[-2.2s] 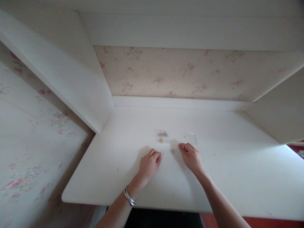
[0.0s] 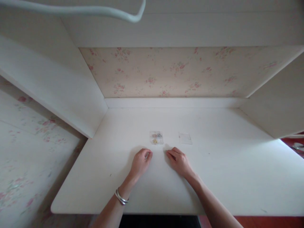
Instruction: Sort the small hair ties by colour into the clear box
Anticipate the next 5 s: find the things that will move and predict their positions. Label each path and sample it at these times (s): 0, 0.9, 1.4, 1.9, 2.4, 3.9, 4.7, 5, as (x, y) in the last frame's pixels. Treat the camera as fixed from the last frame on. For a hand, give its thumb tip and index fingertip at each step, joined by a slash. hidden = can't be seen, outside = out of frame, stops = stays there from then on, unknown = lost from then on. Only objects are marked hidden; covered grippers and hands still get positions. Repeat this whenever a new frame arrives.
green hair tie: (165, 149) (165, 152) (166, 152) hidden hidden (160, 141) hidden hidden
clear plastic lid: (185, 139) (185, 139) (185, 139) (185, 139) (185, 139) (187, 138) (183, 139) (172, 144)
left hand: (151, 153)/(152, 154) (151, 154)/(152, 156) (166, 157)/(167, 154) (168, 154)/(169, 155) (162, 141)/(162, 142) (148, 147)/(150, 146) (155, 141)/(154, 135) (156, 144)/(155, 138)
right hand: (169, 153)/(166, 155) (174, 142)/(171, 142) (177, 145)/(174, 146) (179, 144)/(176, 145) (171, 154)/(168, 156) (183, 139)/(186, 134) (190, 140)/(181, 136) (176, 142)/(172, 141)

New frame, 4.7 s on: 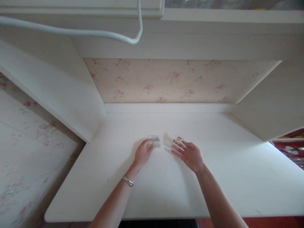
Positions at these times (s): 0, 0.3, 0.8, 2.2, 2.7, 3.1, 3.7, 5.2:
clear compartment box: (154, 141) (157, 145) (158, 145) (159, 146) (159, 147) (159, 147) (158, 147) (202, 135)
clear plastic lid: (180, 142) (169, 148) (164, 144) (160, 144) (160, 145) (160, 145) (159, 145) (202, 134)
left hand: (153, 145)/(152, 139) (154, 148)/(153, 142) (159, 154)/(155, 143) (159, 153)/(154, 140) (155, 145)/(156, 139) (155, 145)/(157, 140) (158, 153)/(157, 139) (156, 150)/(155, 142)
right hand: (186, 143)/(177, 139) (173, 145)/(170, 144) (168, 141)/(168, 138) (164, 144)/(163, 141) (164, 145)/(163, 142) (163, 145)/(162, 142) (164, 149)/(160, 140) (199, 136)/(202, 131)

